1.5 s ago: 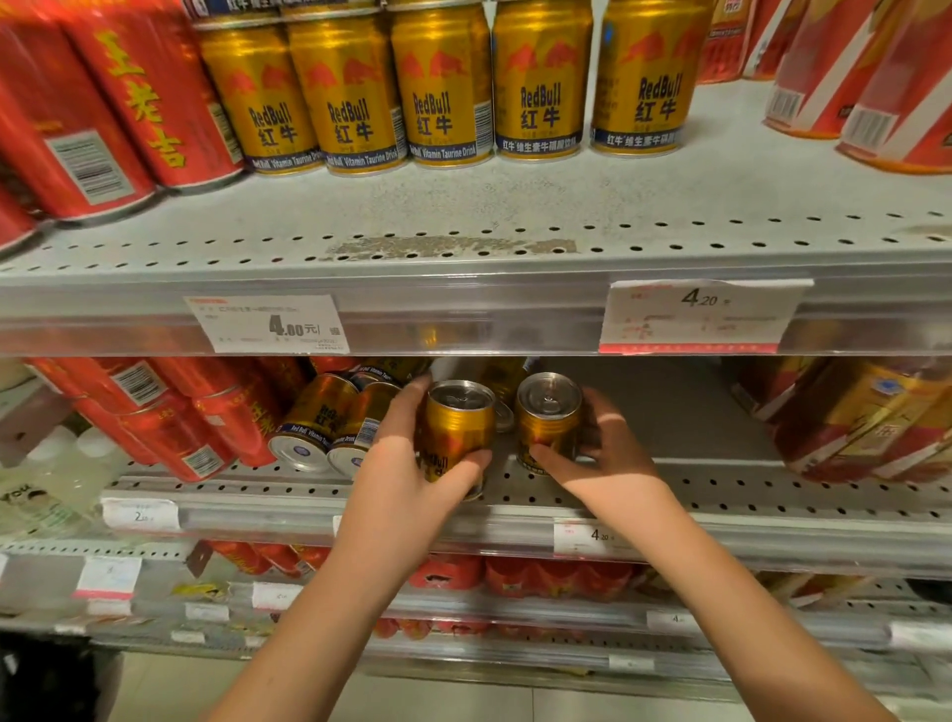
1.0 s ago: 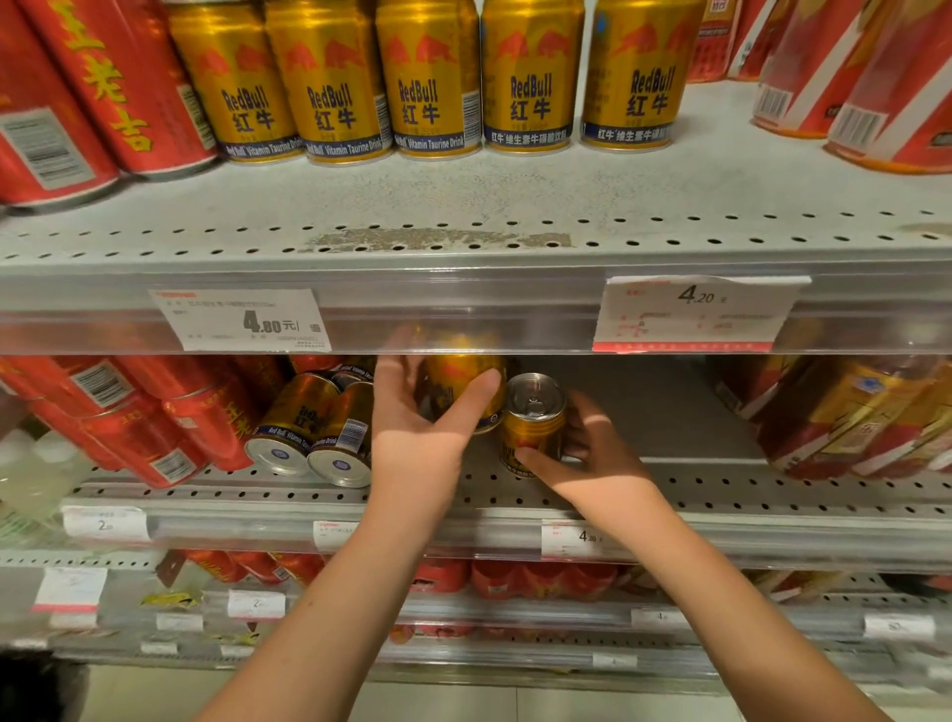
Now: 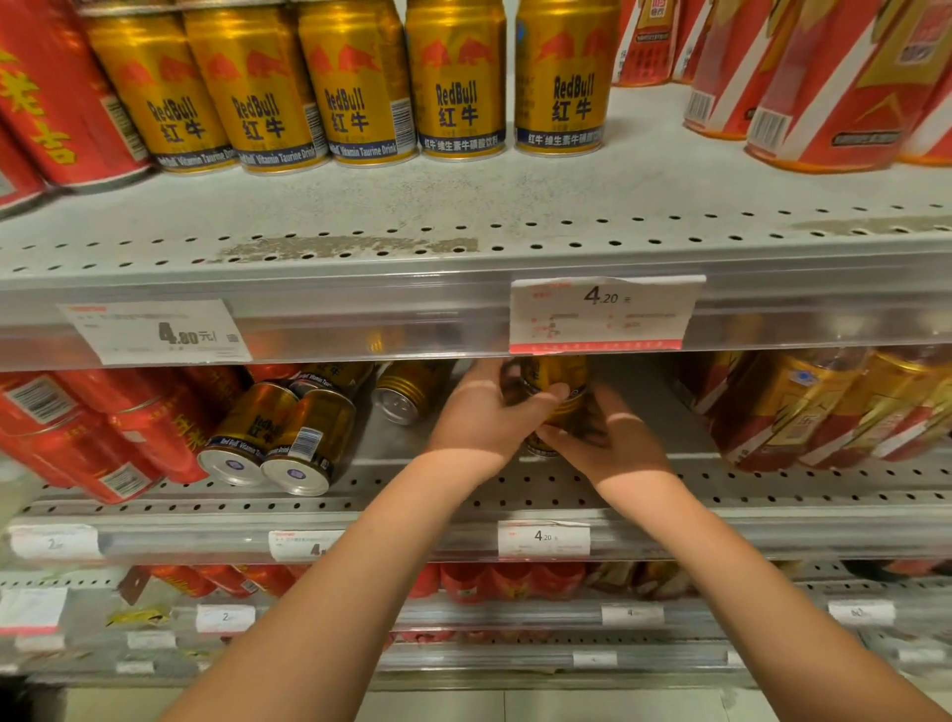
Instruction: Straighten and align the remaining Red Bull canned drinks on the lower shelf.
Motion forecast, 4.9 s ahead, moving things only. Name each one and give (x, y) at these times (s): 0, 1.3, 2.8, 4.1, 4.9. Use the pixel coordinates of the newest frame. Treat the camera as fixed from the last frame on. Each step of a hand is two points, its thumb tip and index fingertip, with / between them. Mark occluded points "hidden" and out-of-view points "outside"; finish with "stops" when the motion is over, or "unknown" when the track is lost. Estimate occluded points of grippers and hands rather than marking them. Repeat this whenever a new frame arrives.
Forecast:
gold Red Bull can: (556, 375) (575, 360) stops
gold Red Bull can: (411, 387) (376, 431) (430, 429) (503, 413) (503, 413)
gold Red Bull can: (311, 441) (311, 441) (382, 372) (505, 363) (505, 363)
left hand: (564, 389)/(540, 353) (417, 446)/(410, 365) (417, 370)/(386, 335) (465, 410)/(444, 350) (254, 482)/(237, 410)
right hand: (532, 430)/(554, 388) (425, 470)/(454, 393) (410, 449)/(451, 414) (487, 478)/(476, 476) (325, 336)/(357, 348)

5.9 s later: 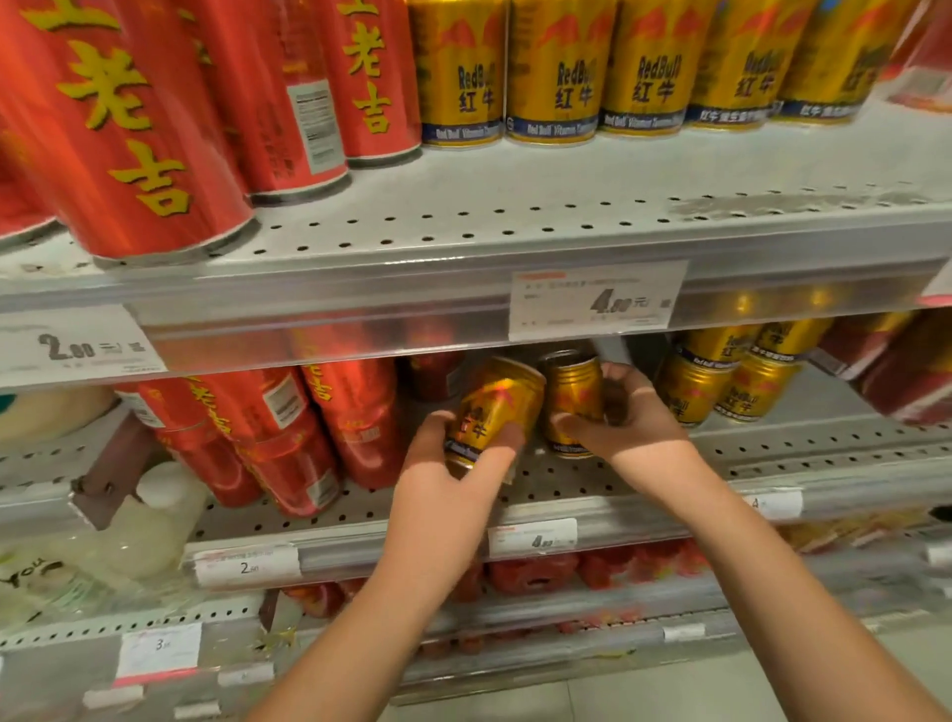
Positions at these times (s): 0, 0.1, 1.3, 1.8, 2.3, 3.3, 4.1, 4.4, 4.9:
gold Red Bull can: (788, 330) (788, 330) (788, 330) (788, 330) (788, 330) (788, 330) (784, 316) (704, 325) (652, 333)
gold Red Bull can: (753, 386) (753, 386) (753, 386) (753, 386) (753, 386) (753, 386) (737, 385) (671, 395) (628, 396)
gold Red Bull can: (689, 387) (689, 387) (689, 387) (689, 387) (689, 387) (689, 387) (689, 387) (605, 395) (564, 395)
gold Red Bull can: (717, 336) (717, 336) (717, 336) (717, 336) (717, 336) (717, 336) (717, 336) (627, 327) (578, 330)
gold Red Bull can: (494, 414) (506, 397) (619, 351) (650, 335) (650, 335) (650, 335) (611, 337) (538, 333) (503, 338)
gold Red Bull can: (573, 402) (574, 409) (591, 401) (610, 394) (610, 394) (610, 394) (586, 402) (530, 399) (507, 402)
gold Red Bull can: hidden hidden hidden hidden (534, 315) (553, 334) (562, 345) (565, 349) hidden
left hand: (515, 429)/(484, 420) (531, 407)/(495, 387) (593, 404)/(574, 357) (552, 381)/(556, 346) (547, 341)/(514, 304) (565, 333)/(557, 306) (604, 404)/(574, 365) (554, 395)/(516, 355) (505, 370)/(465, 330)
right hand: (553, 424)/(585, 376) (554, 438)/(584, 378) (583, 415)/(600, 381) (610, 417)/(631, 379) (671, 423)/(664, 417) (757, 406)/(788, 350) (712, 399)/(723, 362) (648, 409)/(662, 366) (607, 407)/(626, 359)

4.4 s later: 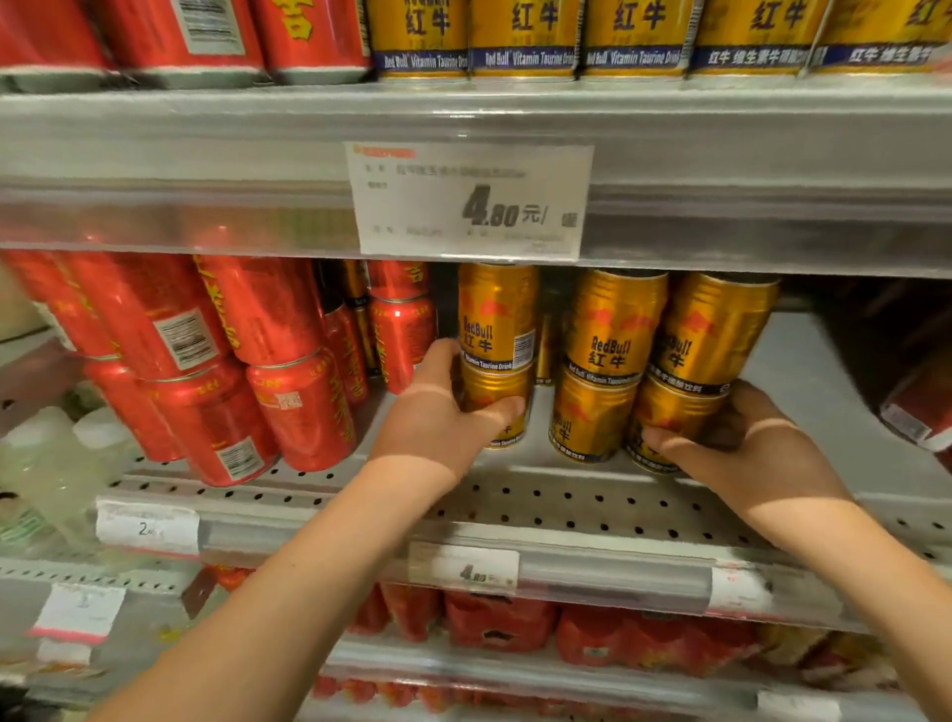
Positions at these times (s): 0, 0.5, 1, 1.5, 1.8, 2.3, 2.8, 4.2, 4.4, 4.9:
gold Red Bull can: (711, 332) (633, 328) (639, 325) (646, 321) (646, 326) (669, 320) (660, 316) (642, 310) stops
gold Red Bull can: (672, 426) (612, 415) (612, 416) (615, 416) (616, 417) (636, 418) stops
gold Red Bull can: (591, 414) (536, 403) (540, 404) (540, 404) (544, 397) (557, 400) (560, 399) (556, 413) (549, 407) (549, 407)
gold Red Bull can: (614, 326) (548, 320) (552, 316) (552, 316) (555, 316) (567, 311) (562, 303) (545, 304) (547, 304) (537, 305)
gold Red Bull can: (497, 314) (456, 315) (451, 311) (454, 303) stops
gold Red Bull can: (495, 402) (461, 397) (458, 389) stops
left hand: (522, 401)/(488, 350) (465, 360)/(431, 311) (470, 335)/(440, 291) (528, 439)/(509, 375) (541, 411)/(506, 364) (547, 422)/(512, 341) (576, 408)/(525, 355) (577, 365)/(538, 334) (567, 374)/(519, 345) (616, 431)/(595, 416)
right hand: (640, 438)/(671, 393) (583, 424)/(621, 374) (594, 433)/(618, 382) (596, 439)/(617, 394) (598, 440)/(624, 399) (608, 432)/(647, 404) (618, 435)/(646, 407) (617, 417)/(639, 365) (651, 392)/(656, 330) (677, 364)/(653, 326)

